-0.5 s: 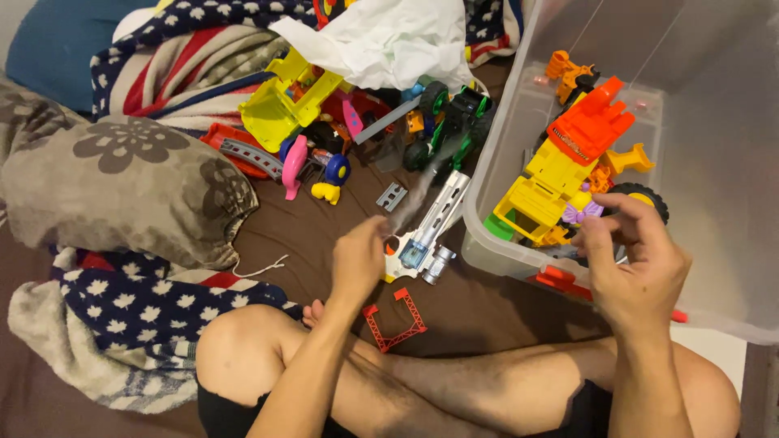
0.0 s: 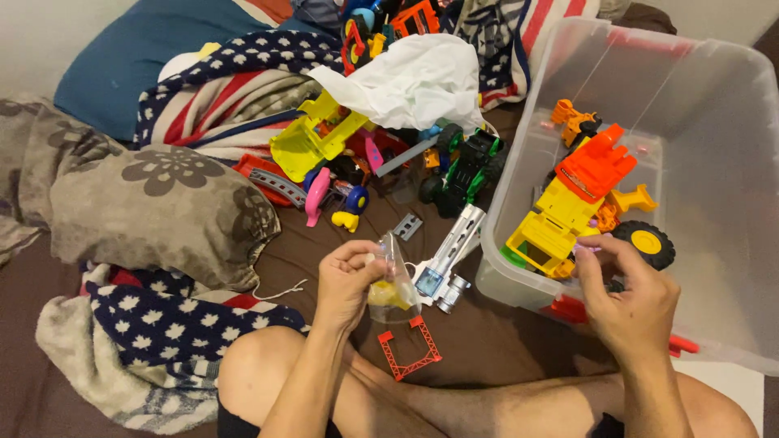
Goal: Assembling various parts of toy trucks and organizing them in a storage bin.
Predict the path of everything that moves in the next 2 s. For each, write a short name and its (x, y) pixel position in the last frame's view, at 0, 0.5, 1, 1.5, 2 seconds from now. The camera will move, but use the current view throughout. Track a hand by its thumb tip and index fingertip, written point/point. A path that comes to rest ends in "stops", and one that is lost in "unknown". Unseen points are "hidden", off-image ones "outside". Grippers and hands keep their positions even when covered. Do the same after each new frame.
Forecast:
clear plastic bag: (392, 280) (370, 323) (433, 307) (415, 307) (439, 298)
left hand: (382, 261)/(380, 249) (362, 288)/(382, 266) (357, 252)/(355, 232) (343, 244)/(345, 238) (346, 245)/(346, 237)
right hand: (582, 251)/(588, 242) (462, 300)/(448, 288) (497, 312)/(447, 287) (474, 317)/(460, 307) (516, 298)/(513, 293)

